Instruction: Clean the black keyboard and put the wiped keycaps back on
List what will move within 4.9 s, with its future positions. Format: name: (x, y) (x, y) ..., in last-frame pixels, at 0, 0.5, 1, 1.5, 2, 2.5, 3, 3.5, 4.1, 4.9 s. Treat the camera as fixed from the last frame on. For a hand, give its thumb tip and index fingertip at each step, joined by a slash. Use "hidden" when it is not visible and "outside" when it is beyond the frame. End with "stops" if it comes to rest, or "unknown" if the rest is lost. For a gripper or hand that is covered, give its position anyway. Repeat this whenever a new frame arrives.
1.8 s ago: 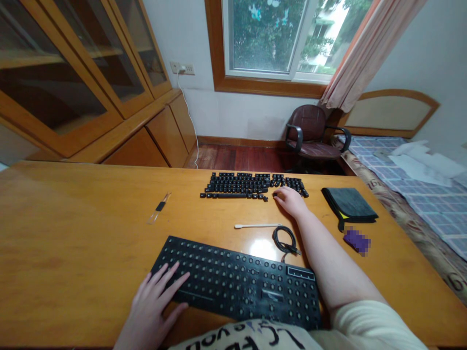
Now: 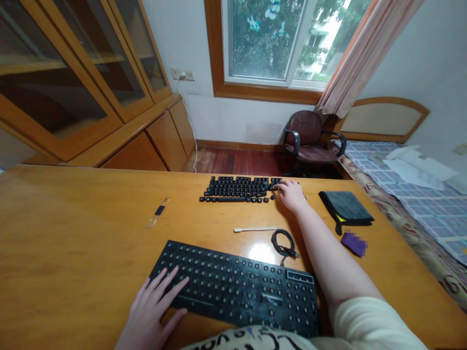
right hand: (280, 190)/(276, 187) (274, 189)/(272, 188) (280, 196)/(278, 197) (275, 197)/(275, 197) (276, 188)/(276, 188) (286, 187)/(284, 186) (283, 191)/(283, 191) (286, 190)/(286, 190) (277, 185)/(276, 184) (275, 186)/(275, 185)

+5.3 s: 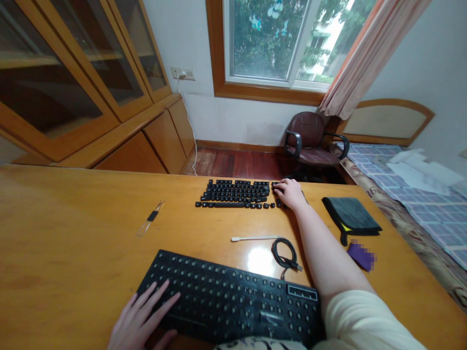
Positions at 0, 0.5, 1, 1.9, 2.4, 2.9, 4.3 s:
white toothbrush: (255, 238) (255, 238) (255, 238) (255, 238) (255, 238) (255, 238) (334, 282)
left hand: (168, 326)/(175, 296) (169, 326)/(176, 295) (168, 327)/(176, 295) (168, 324)/(176, 294) (168, 326)/(175, 296) (170, 324)/(178, 294) (160, 270)/(158, 250)
right hand: (276, 189)/(275, 186) (290, 186)/(286, 185) (285, 189)/(284, 189) (270, 196)/(266, 195) (264, 199)/(261, 200) (287, 190)/(284, 189) (323, 288)/(322, 300)

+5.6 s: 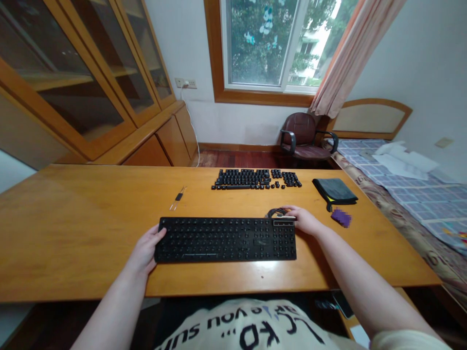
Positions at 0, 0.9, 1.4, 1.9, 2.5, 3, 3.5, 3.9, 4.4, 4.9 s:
black keyboard without keycaps: (226, 239) (229, 240) (234, 224) (239, 222) stops
white toothbrush: hidden (297, 206) (298, 212) (303, 215) (301, 227) (327, 237) (323, 229) (320, 230) (302, 228) (306, 228)
left hand: (169, 231)/(171, 223) (175, 228)/(177, 222) (182, 219)/(183, 215) (189, 219)/(183, 209) stops
right hand: (286, 223)/(282, 221) (290, 215)/(289, 222) (294, 221)/(293, 226) (306, 225)/(303, 224) (317, 237)/(310, 233) (336, 243)/(331, 241) (331, 237)/(327, 234) (329, 240)/(321, 236) (322, 235)/(315, 232) (314, 235)/(308, 233)

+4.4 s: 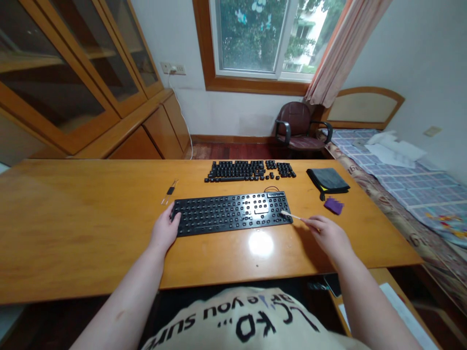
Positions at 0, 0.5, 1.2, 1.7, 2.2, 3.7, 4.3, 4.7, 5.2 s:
white toothbrush: (296, 217) (299, 217) (276, 224) (293, 223) (252, 224) (242, 227) (195, 231) (239, 228) (191, 240)
left hand: (180, 212)/(174, 202) (180, 212)/(175, 202) (180, 213)/(175, 202) (180, 213)/(175, 202) (183, 214)/(178, 202) (185, 215)/(182, 203) stops
right hand: (315, 223)/(308, 220) (308, 224)/(301, 222) (294, 225)/(289, 225) (303, 223)/(299, 224) (264, 224)/(259, 225) (252, 227)/(250, 229) (207, 232)/(201, 231) (250, 223)/(244, 227) (208, 239)/(201, 237)

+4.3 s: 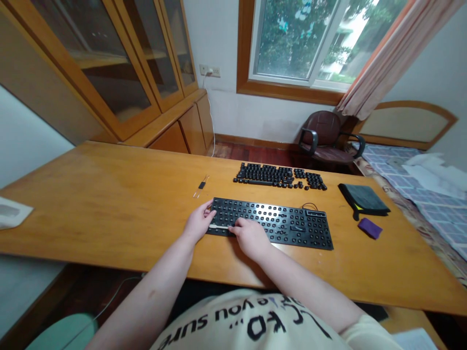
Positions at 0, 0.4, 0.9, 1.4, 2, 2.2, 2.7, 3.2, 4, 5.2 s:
white toothbrush: (224, 227) (267, 232) (221, 236) (237, 230) (229, 229) (234, 214) (226, 208) (216, 248) (235, 221) (256, 219)
left hand: (215, 211)/(213, 200) (215, 211)/(213, 200) (216, 211)/(214, 200) (216, 212)/(214, 200) (212, 210)/(216, 201) (214, 210)/(216, 201) (210, 207)/(215, 201) (212, 208)/(216, 202) (218, 214)/(214, 200) (218, 214)/(211, 209)
right hand: (236, 231)/(230, 228) (280, 230)/(272, 232) (237, 238)/(230, 234) (249, 232)/(242, 232) (244, 232)/(236, 229) (245, 221)/(237, 218) (239, 212)/(232, 209) (233, 238)/(224, 238) (242, 235)/(236, 226) (263, 235)/(256, 223)

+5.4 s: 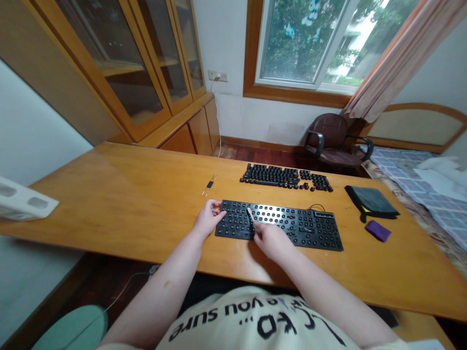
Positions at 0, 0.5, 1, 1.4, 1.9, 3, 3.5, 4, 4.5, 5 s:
white toothbrush: (252, 220) (261, 248) (256, 224) (271, 255) (262, 229) (271, 243) (270, 225) (291, 244) (275, 228) (298, 237)
right hand: (259, 233)/(254, 222) (274, 261)/(264, 253) (263, 239)/(257, 229) (283, 263)/(273, 258) (271, 247)/(263, 235) (287, 262)/(274, 250) (279, 242)/(272, 229) (305, 259)/(292, 247) (283, 246)/(276, 233) (310, 257)/(299, 244)

